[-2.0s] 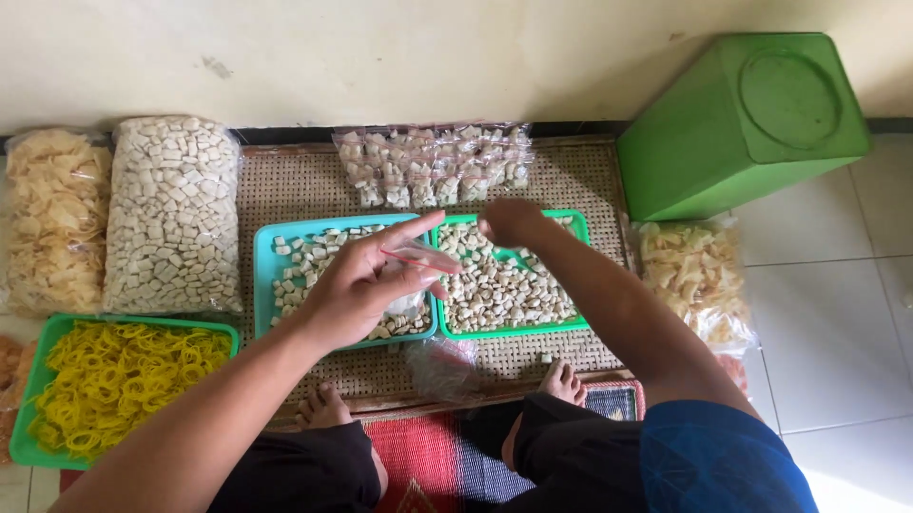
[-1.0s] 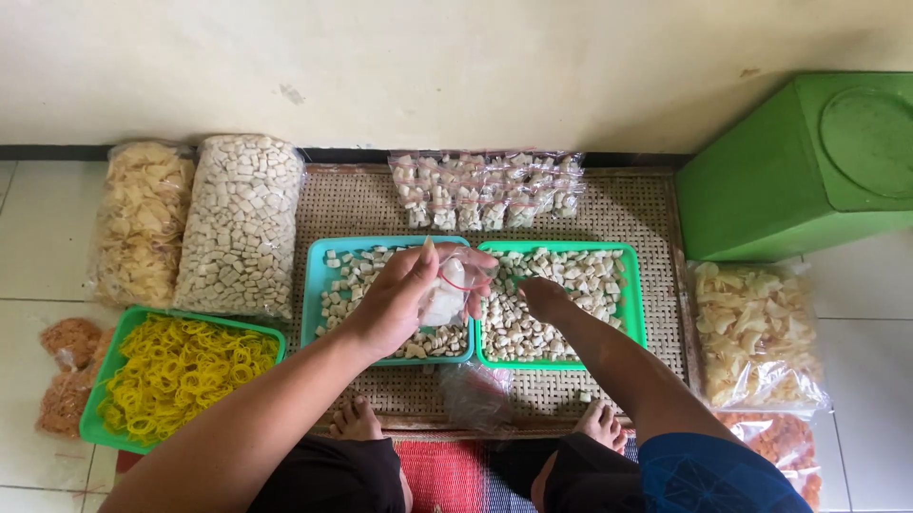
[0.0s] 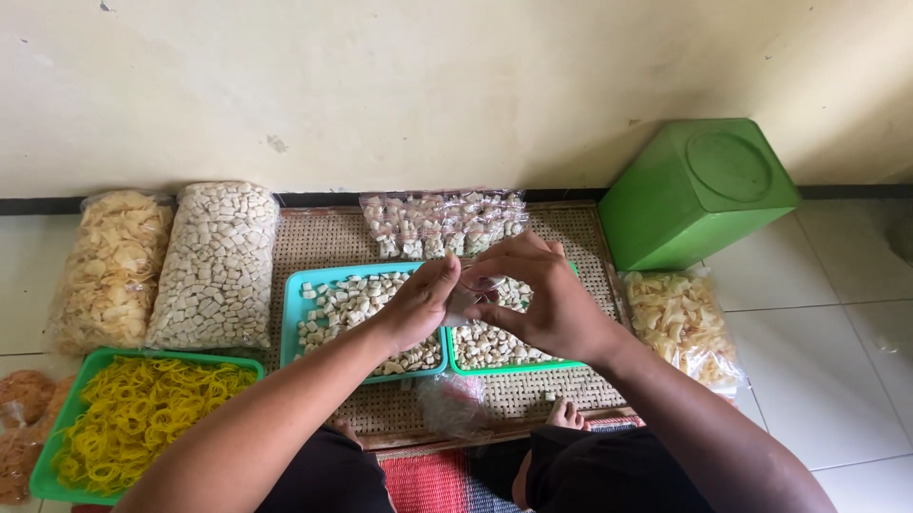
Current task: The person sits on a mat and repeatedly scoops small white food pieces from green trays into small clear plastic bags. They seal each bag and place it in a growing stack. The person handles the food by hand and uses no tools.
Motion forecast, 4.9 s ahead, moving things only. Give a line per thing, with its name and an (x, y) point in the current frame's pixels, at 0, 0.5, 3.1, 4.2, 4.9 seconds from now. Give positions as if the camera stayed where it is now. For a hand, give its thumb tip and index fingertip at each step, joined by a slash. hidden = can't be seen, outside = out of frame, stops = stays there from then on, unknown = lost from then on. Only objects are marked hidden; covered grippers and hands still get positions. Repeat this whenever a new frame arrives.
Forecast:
small clear zip bag with white pieces: (464, 296) (470, 299) (533, 227) (516, 224) (516, 224)
left hand: (453, 244)/(472, 302) (492, 276)/(487, 295) (453, 467)/(442, 440) (446, 388)/(444, 389) (432, 377)/(433, 382)
right hand: (468, 305)/(467, 282) (481, 280)/(480, 260) (539, 251)/(533, 249) (477, 407)/(486, 401) (502, 403)/(497, 402)

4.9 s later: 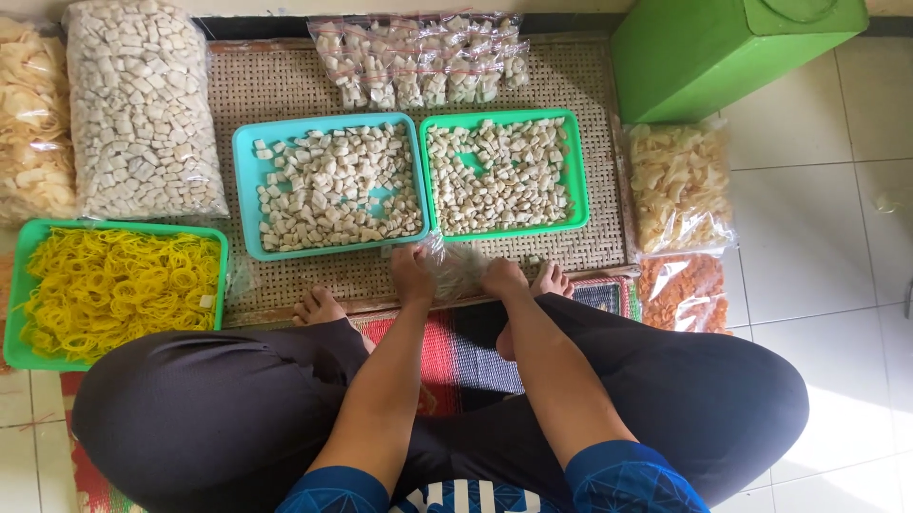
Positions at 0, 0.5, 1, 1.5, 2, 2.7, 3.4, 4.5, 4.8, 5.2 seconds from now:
small clear zip bag with red seal: hidden (457, 209) (481, 121) (460, 126) (459, 72) (497, 48) (500, 47) (509, 47) (505, 45) (488, 56)
left hand: (420, 249)/(421, 253) (428, 252)/(419, 253) outside/(533, 86) (476, 135)/(525, 117) (435, 44)/(403, 51) (451, 87)/(463, 72) (450, 88)/(463, 74) (456, 97)/(467, 85) (454, 97)/(465, 84) (459, 98)/(470, 89)
right hand: (492, 272)/(488, 271) (480, 202)/(471, 186) (517, 109)/(521, 91) (483, 123)/(488, 94) (503, 80)/(502, 70) (475, 94)/(473, 87) (482, 89)/(469, 84) (482, 86)/(473, 88) stops

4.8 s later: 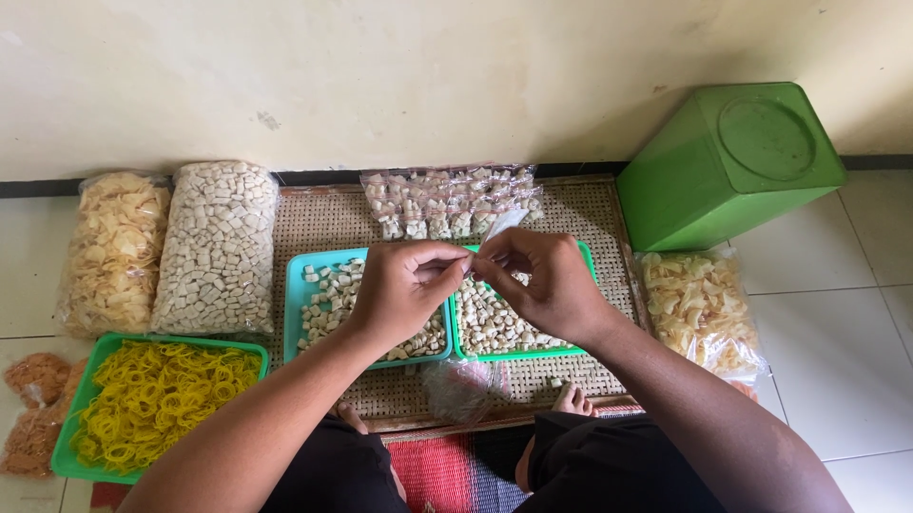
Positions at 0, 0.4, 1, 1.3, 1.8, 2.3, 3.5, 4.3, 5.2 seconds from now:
small clear zip bag with red seal: (499, 229) (486, 236) (482, 241) (480, 240) (476, 242) (477, 243) (464, 242) (468, 251) (467, 258)
right hand: (479, 262)/(476, 258) (480, 261)/(478, 258) (478, 261)/(476, 258) (476, 260)/(477, 259) (481, 258)/(480, 250) (483, 258)/(483, 252) (485, 256)/(495, 246) (474, 270)/(471, 267) (487, 269)/(484, 260)

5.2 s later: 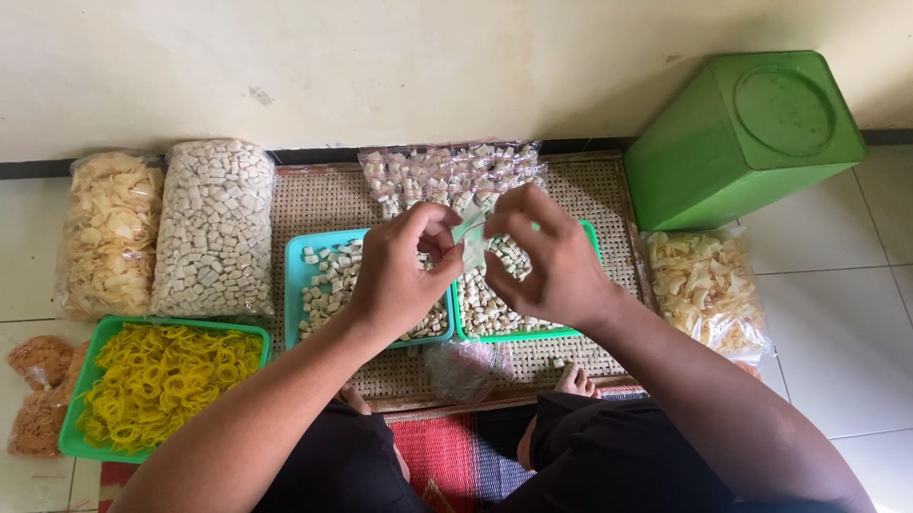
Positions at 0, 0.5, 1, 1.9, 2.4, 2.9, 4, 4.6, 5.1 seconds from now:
small clear zip bag with red seal: (471, 238) (468, 233) (461, 284) (440, 283) (444, 279) (423, 270) (405, 291) (416, 354) (435, 333)
left hand: (456, 247)/(460, 225) (449, 246)/(448, 220) (468, 247)/(469, 243) (473, 268)/(471, 232) (479, 325)/(484, 265) (458, 275)/(459, 249) (412, 302)/(452, 273) (445, 345)/(468, 325) (473, 302)/(493, 304)
right hand: (491, 250)/(488, 240) (460, 268)/(482, 268) (471, 262)/(471, 266) (475, 266)/(468, 273) (499, 315)/(438, 296) (511, 154)/(504, 154) (472, 197)/(473, 183) (433, 351)/(430, 328) (458, 327)/(463, 327)

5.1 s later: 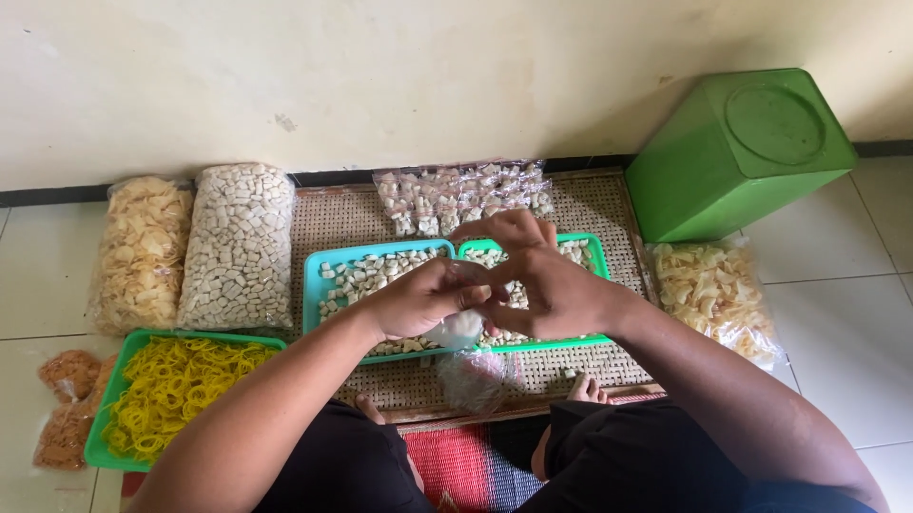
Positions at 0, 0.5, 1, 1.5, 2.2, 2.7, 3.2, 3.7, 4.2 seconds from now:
small clear zip bag with red seal: (459, 322) (455, 332) (443, 299) (424, 280) (430, 273) (428, 292) (448, 315) (441, 323) (463, 298)
left hand: (494, 294)/(512, 298) (485, 281)/(504, 299) (472, 286)/(497, 264) (445, 267)/(442, 252) (410, 222)/(462, 241) (413, 235)/(469, 246) (465, 264)/(494, 275) (468, 286)/(483, 268) (483, 328)/(491, 308)
right hand: (482, 314)/(485, 315) (480, 328)/(467, 334) (465, 278)/(434, 273) (548, 256)/(538, 250) (538, 281)/(536, 274) (518, 259)/(521, 250) (474, 284)/(464, 274) (456, 318)/(464, 313) (476, 291)/(476, 289)

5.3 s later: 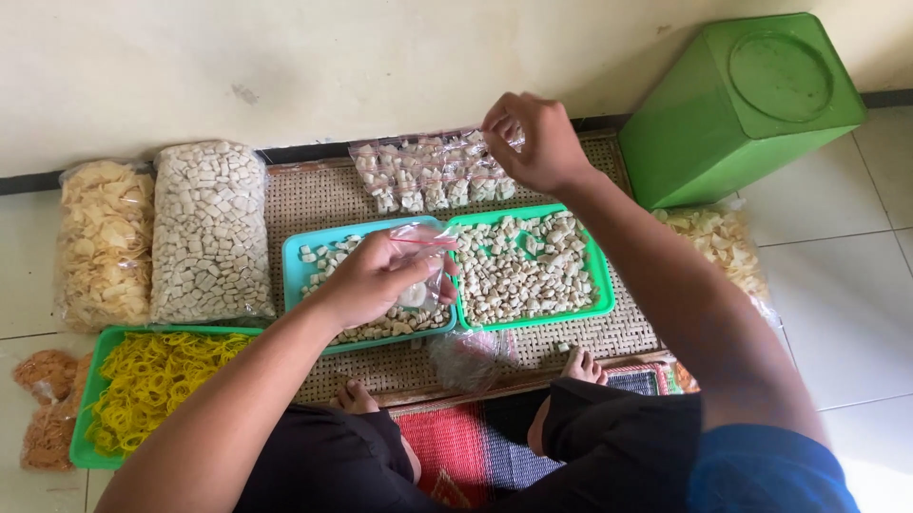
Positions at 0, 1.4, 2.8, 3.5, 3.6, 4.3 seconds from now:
small clear zip bag with red seal: (418, 268) (425, 270) (431, 301) (444, 302) (447, 310) (411, 256)
left hand: (441, 265)/(462, 249) (399, 224)/(470, 258) (424, 237)/(480, 245) (470, 252)/(465, 313) (471, 264)/(466, 318) (353, 191)/(461, 243)
right hand: (489, 138)/(488, 137) (458, 225)/(469, 213) (441, 271)/(445, 265) (451, 273)/(452, 272) (454, 282)/(450, 282) (514, 266)/(501, 259)

